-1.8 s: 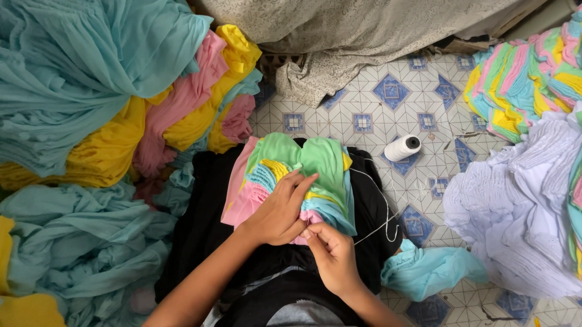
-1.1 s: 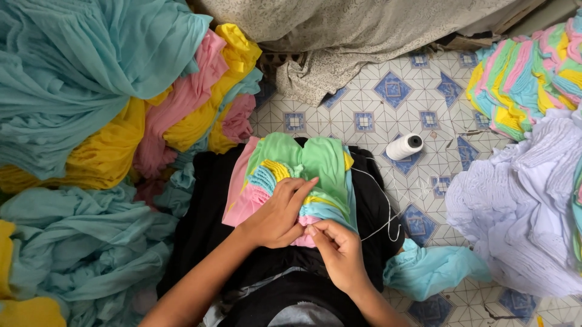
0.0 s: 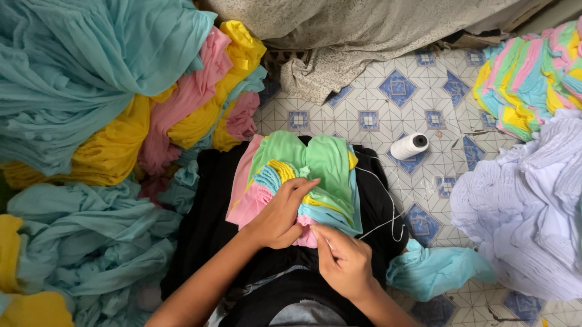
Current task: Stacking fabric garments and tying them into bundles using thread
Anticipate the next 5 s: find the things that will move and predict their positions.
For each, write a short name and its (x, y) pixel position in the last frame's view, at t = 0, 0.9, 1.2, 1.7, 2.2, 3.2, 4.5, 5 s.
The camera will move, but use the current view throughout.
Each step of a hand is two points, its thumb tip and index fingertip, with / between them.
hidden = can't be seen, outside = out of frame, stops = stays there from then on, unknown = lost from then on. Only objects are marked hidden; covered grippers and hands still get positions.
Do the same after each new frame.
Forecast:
needle with white thread: (388, 218) (388, 213) (389, 211) (389, 211) (389, 209) (386, 201) (379, 204) (320, 193)
left hand: (300, 227)/(316, 184) (297, 231)/(312, 194) (296, 233)/(311, 196) (300, 215)/(315, 187) (304, 216)/(311, 183) (290, 216)/(307, 194) (291, 210)/(304, 183) (289, 207)/(301, 186)
right hand: (320, 235)/(316, 226) (314, 231)/(313, 226) (314, 234)/(314, 195) (312, 218)/(315, 195) (316, 214)/(316, 202) (309, 201)/(309, 193) (303, 192)/(306, 197) (327, 197)/(326, 196)

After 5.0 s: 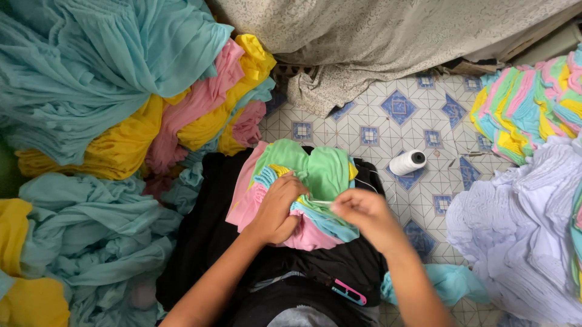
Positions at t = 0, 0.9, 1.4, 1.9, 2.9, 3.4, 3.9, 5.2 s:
needle with white thread: (327, 202) (366, 210) (389, 214) (368, 196) (345, 241) (344, 251) (345, 244) (353, 241)
left hand: (298, 213)/(311, 194) (296, 214)/(311, 197) (303, 212)/(315, 195) (300, 215)/(313, 196) (304, 216)/(315, 197) (306, 218)/(316, 196) (305, 214)/(317, 196) (313, 219)/(317, 197)

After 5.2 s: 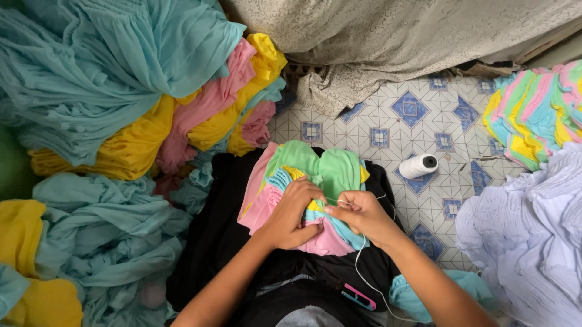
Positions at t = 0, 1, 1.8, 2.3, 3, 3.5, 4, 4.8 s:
needle with white thread: (360, 247) (373, 251) (373, 261) (360, 252) (390, 233) (367, 237) (374, 237) (379, 237)
left hand: (321, 225)/(325, 203) (316, 215)/(322, 202) (326, 213)/(329, 197) (319, 220)/(322, 207) (316, 219)/(319, 201) (318, 220)/(321, 202) stops
right hand: (328, 210)/(350, 216) (346, 215)/(344, 215) (334, 199)/(334, 201) (324, 203)/(318, 202) (326, 217)/(325, 210) (378, 218)/(379, 210) unknown

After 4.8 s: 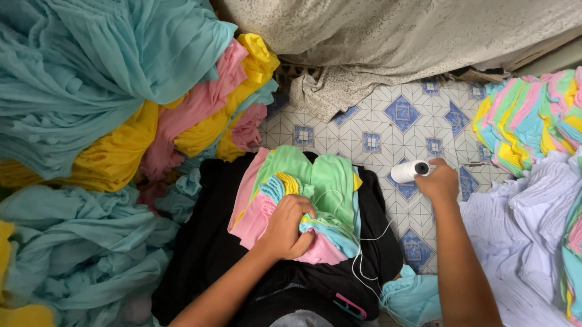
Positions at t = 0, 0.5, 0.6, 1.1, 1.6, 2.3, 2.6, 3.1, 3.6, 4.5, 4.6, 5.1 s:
stack of green, yellow, blue and pink garments: (296, 202) (298, 204) (297, 205) (295, 207) (294, 206) (293, 207) (296, 208) (297, 211) (302, 218) stops
needle with white thread: (368, 240) (360, 268) (359, 266) (381, 208) (357, 264) (369, 219) (355, 219) (360, 193) (385, 197) (361, 210) (359, 209) (356, 212)
pink and blue thread snips: (348, 305) (348, 305) (348, 305) (348, 305) (348, 305) (348, 305) (348, 305) (348, 305) (348, 305) (354, 303) (361, 301) (340, 241)
left hand: (313, 228)/(314, 216) (313, 228)/(315, 215) (314, 227)/(315, 215) (312, 226)/(314, 214) (311, 226)/(314, 213) (310, 226)/(313, 213) (311, 231)/(315, 213) (309, 231)/(313, 213) (313, 243)/(315, 228) (326, 217)/(327, 219) (325, 218)/(327, 219) (322, 221)/(323, 222)
right hand: (419, 174)/(430, 163) (328, 227)/(325, 224) (338, 222)/(335, 221) (516, 175)/(529, 149) (325, 227)/(326, 221) (364, 211)/(363, 200) (352, 221)/(350, 203) (417, 182)/(417, 182) (487, 173)/(503, 171) (359, 314)/(354, 307) (366, 309)/(362, 307) (328, 246)/(334, 249)

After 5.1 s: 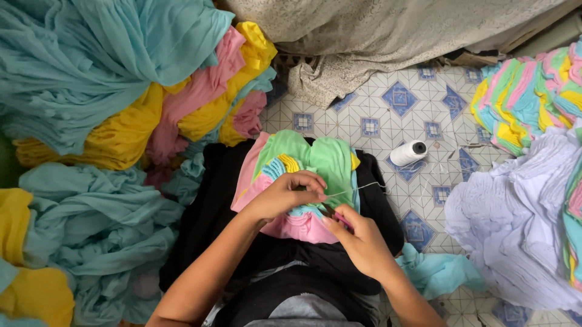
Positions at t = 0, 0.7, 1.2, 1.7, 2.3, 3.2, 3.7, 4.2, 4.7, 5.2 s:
stack of green, yellow, blue and pink garments: (297, 188) (297, 188) (297, 188) (297, 188) (297, 188) (297, 188) (297, 188) (309, 181) (303, 178) (312, 176)
needle with white thread: (353, 190) (353, 190) (368, 182) (366, 181) (358, 186) (350, 199) (403, 187) hidden hidden hidden
pink and blue thread snips: (336, 216) (326, 213) (365, 200) (370, 207) (359, 215) (387, 208) (557, 205) (352, 255) (353, 273) (353, 273)
left hand: (320, 200)/(321, 201) (322, 200)/(322, 201) (334, 179)/(336, 181) (331, 183)/(331, 186) (330, 196)/(331, 192) (341, 198)/(337, 200) (337, 203)/(332, 163) (307, 224)/(313, 194) (304, 218)/(307, 185) (304, 208)/(321, 178)
right hand: (327, 225)/(333, 227) (323, 217)/(323, 224) (338, 196)/(333, 189) (338, 199)/(336, 196) (335, 207)/(333, 207) (350, 213)/(373, 219) (530, 212)/(530, 195) (344, 258)/(347, 247) (322, 230)/(329, 201) (327, 200)/(321, 186)

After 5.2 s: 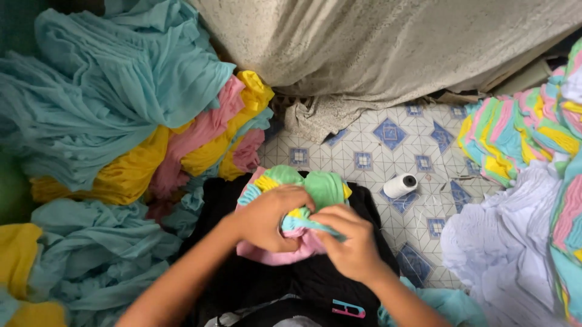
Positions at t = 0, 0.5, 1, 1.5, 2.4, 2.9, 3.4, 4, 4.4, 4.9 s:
stack of green, yellow, blue and pink garments: (293, 214) (323, 151) (329, 120) (317, 160) (321, 201) (300, 232) (298, 233) (300, 234) (296, 230) (294, 229)
left hand: (294, 243)/(310, 213) (306, 145)/(299, 125) (325, 141)/(351, 98) (307, 74)/(323, 34) (277, 206)/(277, 195) (284, 227)/(285, 207) (286, 221)/(269, 188) (287, 224)/(270, 193) (302, 228)/(304, 201) (300, 246)/(315, 224)
right hand: (317, 235)/(311, 221) (366, 152)/(377, 141) (344, 131)/(351, 92) (392, 104)/(380, 62) (352, 217)/(324, 190) (329, 228)/(322, 209) (317, 217)/(315, 210) (329, 219)/(331, 213) (329, 226)/(333, 222) (326, 215)/(322, 200)

